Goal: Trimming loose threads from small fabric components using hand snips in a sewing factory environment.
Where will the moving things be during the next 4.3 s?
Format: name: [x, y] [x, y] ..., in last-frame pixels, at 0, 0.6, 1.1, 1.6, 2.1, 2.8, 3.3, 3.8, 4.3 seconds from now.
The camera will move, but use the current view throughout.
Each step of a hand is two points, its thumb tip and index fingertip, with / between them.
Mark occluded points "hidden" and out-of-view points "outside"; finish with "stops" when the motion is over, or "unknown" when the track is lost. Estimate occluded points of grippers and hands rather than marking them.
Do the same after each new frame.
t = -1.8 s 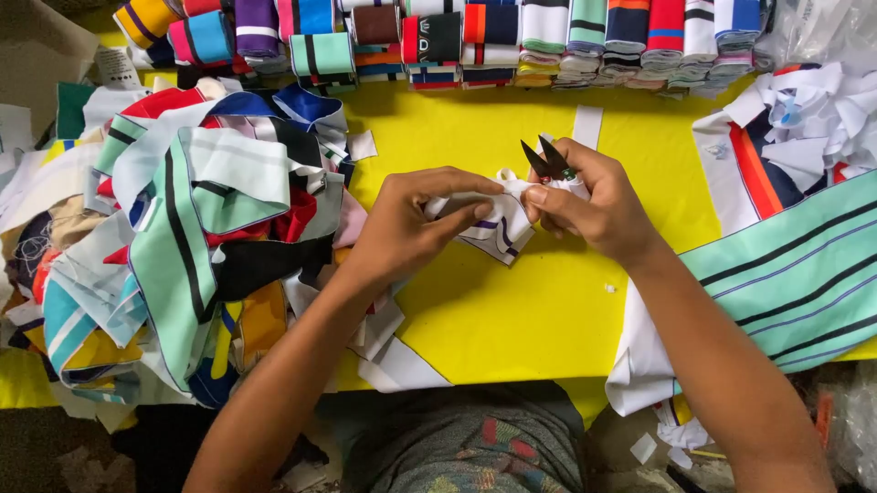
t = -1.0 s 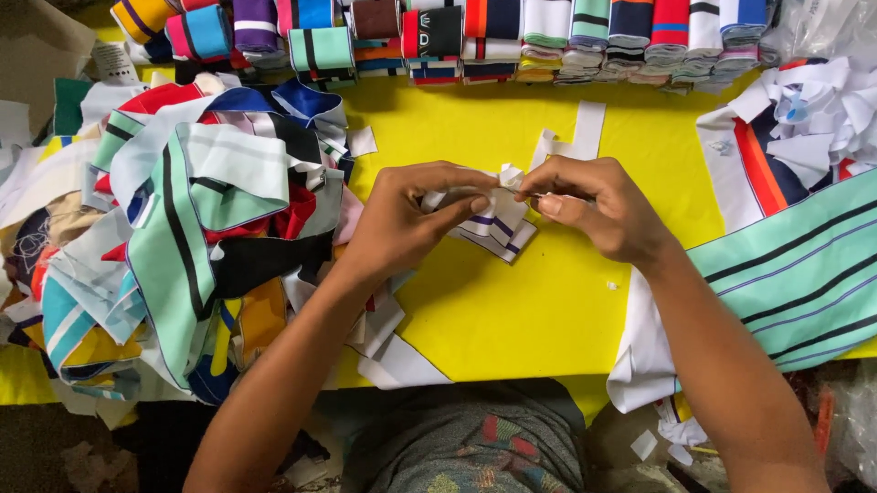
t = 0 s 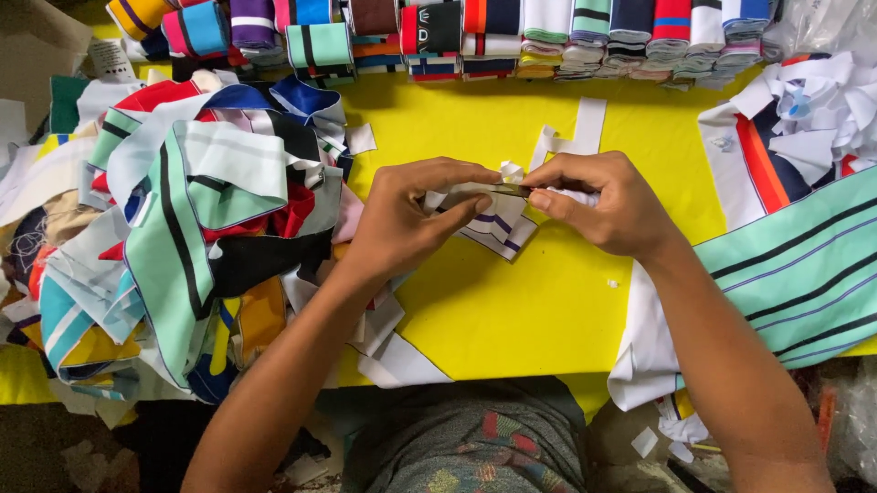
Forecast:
left hand: [483, 203]/[499, 172] [485, 206]/[504, 172] [487, 206]/[503, 171] [489, 209]/[506, 175] [491, 208]/[507, 172] [491, 209]/[507, 172] [493, 210]/[509, 176] [497, 212]/[513, 177] [499, 216]/[515, 178]

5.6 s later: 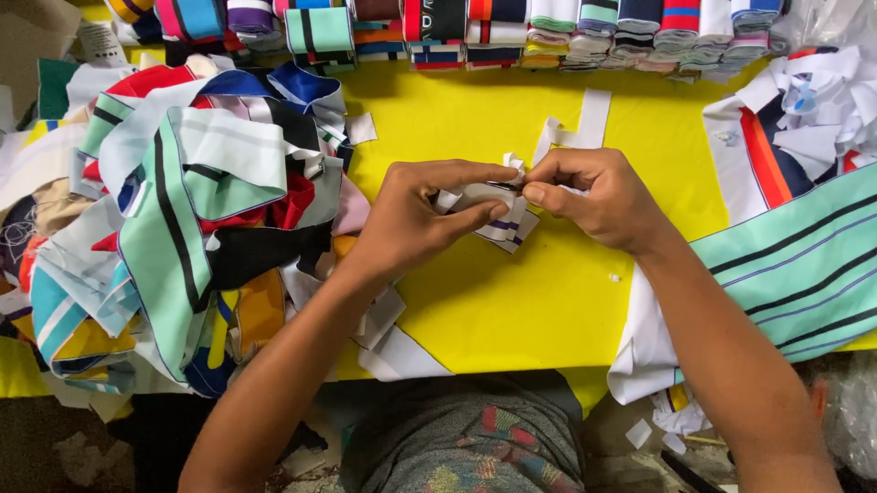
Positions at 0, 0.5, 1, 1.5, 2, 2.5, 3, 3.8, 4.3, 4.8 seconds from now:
black-bladed thread snips: [521, 186] [520, 187] [519, 188] [535, 184] [537, 166] [544, 169] [575, 157] [568, 160] [564, 153] [563, 152]
left hand: [501, 210]/[518, 169] [503, 213]/[519, 174] [504, 213]/[521, 173] [494, 197]/[509, 153] [488, 192]/[505, 141] [480, 182]/[492, 162] [485, 199]/[498, 167] [486, 187]/[472, 178] [464, 184]/[508, 182] [477, 195]/[516, 198]
right hand: [529, 189]/[524, 194] [528, 190]/[522, 193] [527, 189]/[522, 196] [549, 185]/[531, 187] [507, 196]/[509, 178] [515, 187]/[524, 189] [543, 185]/[542, 191] [537, 192]/[537, 195] [534, 180]/[533, 182] [532, 179]/[531, 183]

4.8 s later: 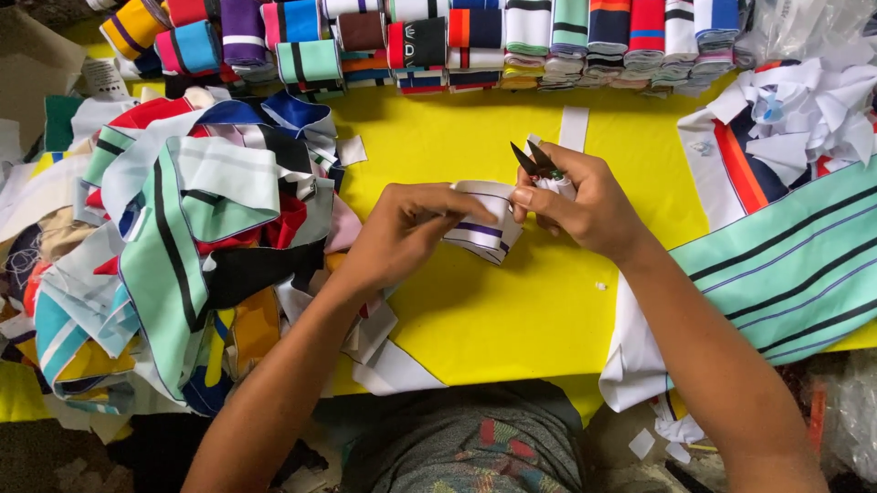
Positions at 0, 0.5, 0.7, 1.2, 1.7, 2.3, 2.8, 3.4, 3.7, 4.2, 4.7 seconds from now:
black-bladed thread snips: [544, 170] [544, 171] [542, 169] [548, 165] [540, 164] [516, 195] [514, 193] [513, 193] stops
left hand: [464, 213]/[500, 214] [445, 213]/[492, 221] [447, 204]/[495, 190] [477, 211]/[492, 186] [476, 200]/[487, 179] [475, 200]/[484, 175] [476, 201]/[483, 174] [479, 204]/[489, 180] stops
right hand: [516, 196]/[516, 199] [515, 197]/[515, 199] [515, 195]/[512, 197] [518, 185]/[519, 183] [516, 177]/[517, 172] [518, 196]/[503, 198] [516, 194]/[501, 191] [510, 196]/[495, 191] [512, 194]/[497, 187] [506, 195]/[489, 186] [505, 194]/[491, 183]

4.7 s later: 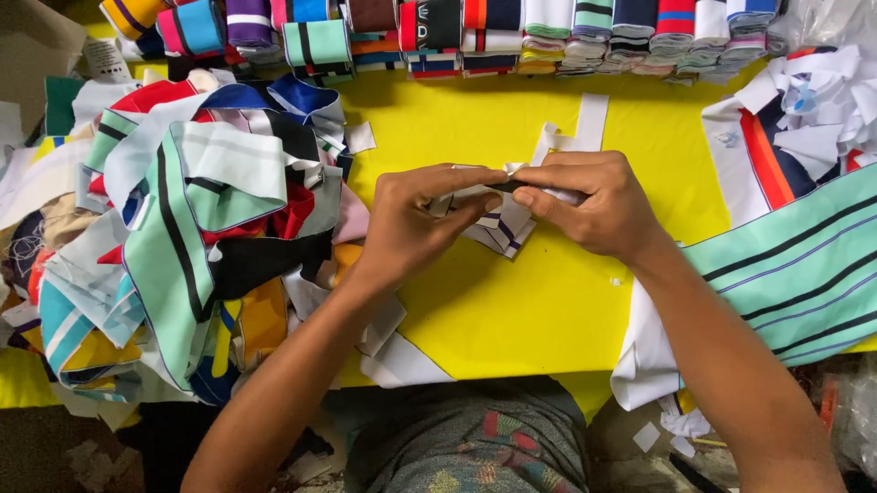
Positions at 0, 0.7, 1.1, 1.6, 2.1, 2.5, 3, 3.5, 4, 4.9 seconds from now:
black-bladed thread snips: [523, 188] [522, 189] [523, 191] [523, 193] [532, 186] [535, 184] [535, 186] [533, 185] [544, 177] [532, 184]
white fabric cuff with purple stripe: [488, 214] [488, 215] [488, 218] [488, 218] [486, 211] [481, 205] [482, 206] [484, 206] [489, 196] [484, 206]
left hand: [493, 199]/[506, 170] [497, 202]/[510, 173] [496, 203]/[509, 175] [496, 204]/[508, 176] [493, 195]/[503, 162] [482, 187]/[493, 167] [483, 189]/[493, 163] [476, 190]/[503, 167] [457, 192]/[504, 162] [478, 191]/[500, 170]
right hand: [521, 185]/[506, 173] [521, 188]/[504, 173] [519, 191]/[504, 174] [521, 192]/[505, 176] [531, 184]/[514, 177] [532, 185]/[520, 178] [532, 187]/[516, 176] [532, 187]/[515, 178] [546, 179]/[527, 174] [537, 183]/[516, 180]

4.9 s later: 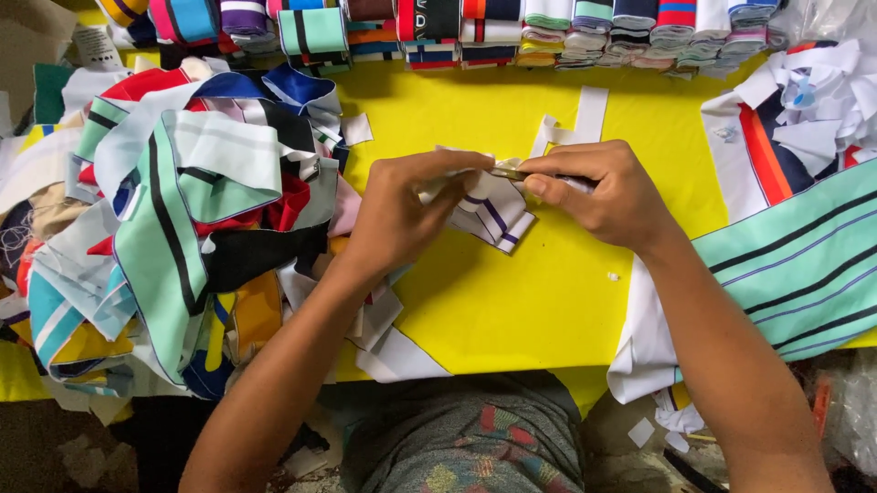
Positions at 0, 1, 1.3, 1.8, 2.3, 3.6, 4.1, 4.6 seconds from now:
left hand: [473, 181]/[496, 160] [475, 185]/[493, 153] [477, 187]/[491, 152] [479, 187]/[492, 168] [482, 191]/[493, 168] stops

